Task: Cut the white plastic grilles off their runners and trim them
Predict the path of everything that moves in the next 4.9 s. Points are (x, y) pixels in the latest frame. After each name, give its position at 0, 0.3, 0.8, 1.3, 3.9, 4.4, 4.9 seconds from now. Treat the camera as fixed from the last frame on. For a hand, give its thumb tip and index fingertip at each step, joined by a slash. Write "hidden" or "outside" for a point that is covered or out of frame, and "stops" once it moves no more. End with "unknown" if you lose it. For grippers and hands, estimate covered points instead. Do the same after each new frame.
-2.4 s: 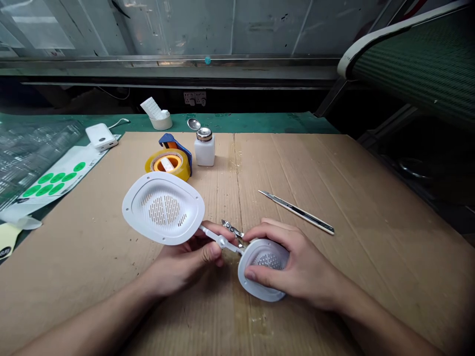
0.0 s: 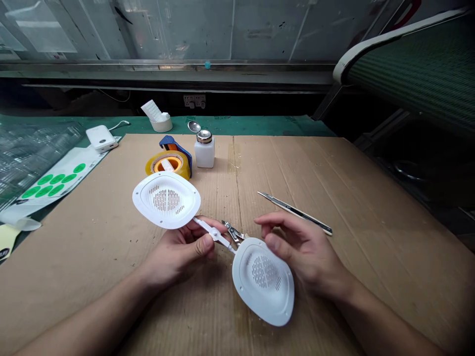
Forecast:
white oval plastic grille: (166, 200) (165, 201) (168, 202) (168, 204) (184, 205) (174, 216) (143, 221)
white oval plastic grille: (263, 280) (263, 279) (259, 277) (262, 275) (290, 240) (263, 161) (102, 79)
white plastic runner: (215, 233) (214, 234) (218, 237) (220, 240) (231, 218) (206, 191) (136, 155)
cream-handled cutting pliers: (234, 233) (234, 233) (234, 233) (234, 233) (234, 233) (234, 233) (226, 245)
left hand: (217, 238)/(224, 230) (215, 237)/(223, 230) (220, 242)/(227, 235) (223, 243)/(230, 238) (225, 320)/(255, 306) (197, 236)/(191, 193) (108, 189)/(175, 173)
right hand: (264, 238)/(256, 225) (289, 211)/(283, 224) (240, 295)/(243, 249) (253, 237)/(247, 246) (291, 205)/(281, 221) (274, 217)/(275, 230) (243, 245)/(234, 243)

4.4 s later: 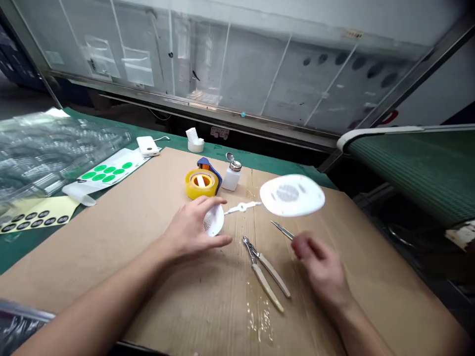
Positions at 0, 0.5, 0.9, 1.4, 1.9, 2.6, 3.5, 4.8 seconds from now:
white oval plastic grille: (214, 220) (167, 217) (179, 201) (224, 195) (222, 199) (225, 198) (229, 197) (237, 212)
white oval plastic grille: (292, 195) (217, 126) (213, 137) (210, 137) (206, 135) (206, 135) (205, 130) (314, 199)
white plastic runner: (242, 207) (210, 170) (209, 171) (207, 173) (204, 171) (204, 171) (205, 172) (236, 217)
cream-handled cutting pliers: (258, 262) (254, 253) (253, 227) (266, 226) (263, 238) (266, 229) (266, 228) (251, 250)
left hand: (231, 239)/(228, 206) (195, 188)/(220, 187) (196, 183)/(220, 187) (198, 186)/(221, 190) (198, 184)/(215, 185) (200, 187)/(218, 185) (208, 195)/(217, 187) (236, 244)/(232, 206)
right hand: (293, 238)/(289, 252) (262, 258)/(254, 255) (261, 234)/(253, 216) (275, 221)/(264, 224) (265, 227)/(262, 246) (265, 241)/(266, 241) (262, 243)/(260, 244) (254, 252)/(234, 257)

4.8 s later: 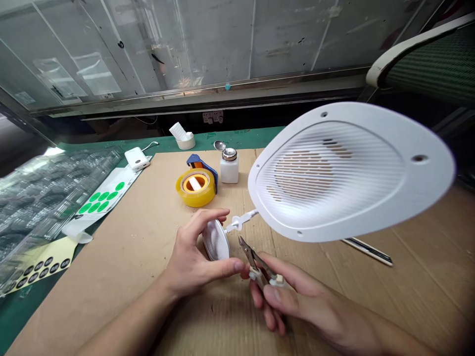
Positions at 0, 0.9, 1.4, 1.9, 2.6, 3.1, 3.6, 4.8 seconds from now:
white oval plastic grille: (216, 242) (224, 255) (224, 254) (222, 251) (179, 255) (164, 250) stops
white oval plastic grille: (341, 173) (382, 227) (390, 247) (387, 225) (275, 228) (275, 228) (224, 187) (222, 249)
white plastic runner: (238, 222) (256, 246) (260, 252) (256, 243) (242, 250) (242, 250) (246, 191) (271, 268)
cream-handled cutting pliers: (261, 271) (260, 280) (256, 277) (252, 275) (248, 307) (258, 352) (277, 326) (266, 294)
left hand: (241, 263)/(228, 214) (253, 290)/(238, 224) (250, 287)/(239, 215) (249, 286)/(238, 211) (202, 266)/(212, 233) (256, 221)/(294, 232) (239, 210)/(239, 169) (237, 276)/(227, 216)
right hand: (262, 284)/(242, 280) (265, 274)/(254, 299) unknown

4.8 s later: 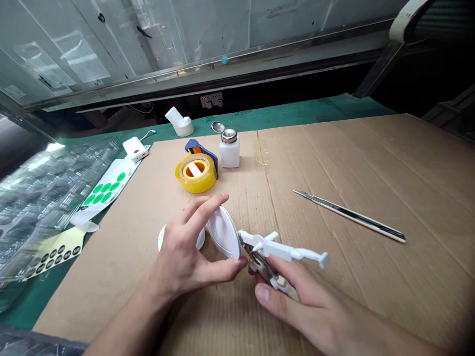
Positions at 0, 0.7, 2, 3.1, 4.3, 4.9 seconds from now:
white oval plastic grille: (165, 237) (165, 237) (165, 237) (183, 203) (227, 295) (227, 288)
white oval plastic grille: (223, 231) (222, 232) (174, 225) hidden (239, 236) (236, 235)
white plastic runner: (275, 248) (272, 230) (324, 255) (357, 181) (348, 176) (348, 176)
cream-handled cutting pliers: (269, 273) (259, 271) (236, 283) (276, 276) stops
slim metal utility knife: (351, 216) (351, 216) (351, 216) (351, 216) (306, 242) (332, 229)
left hand: (240, 257)/(227, 198) (240, 259)/(228, 198) (188, 247)/(189, 205) (146, 189)/(175, 172) (236, 228)/(272, 247) unknown
right hand: (255, 282)/(252, 286) (242, 278)/(251, 290) (255, 285)/(246, 265) (340, 176)/(343, 168) (279, 255)/(271, 247) unknown

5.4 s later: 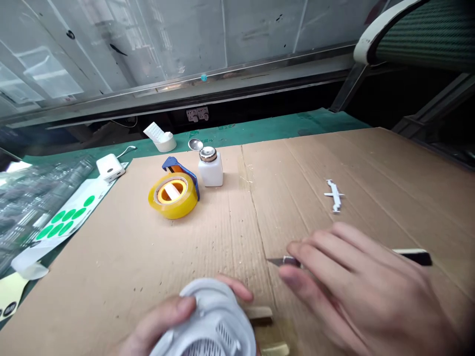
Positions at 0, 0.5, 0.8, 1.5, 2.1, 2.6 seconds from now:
white oval plastic grille: (208, 336) (188, 338) (190, 334) outside outside outside
white oval plastic grille: (208, 285) (199, 267) (202, 272) (208, 281) (208, 287) (206, 292)
slim metal utility knife: (349, 259) (324, 246) (329, 245) (298, 292) stops
left hand: (195, 289)/(246, 297) (188, 265)/(235, 274) (188, 265)/(234, 273) (203, 280)/(251, 306) (201, 289)/(252, 321) (201, 296)/(253, 332)
right hand: (281, 267)/(296, 270) (286, 241)/(291, 246) (305, 241)/(281, 222) (253, 331)/(258, 305) (253, 332)/(265, 314) (251, 326)/(264, 313)

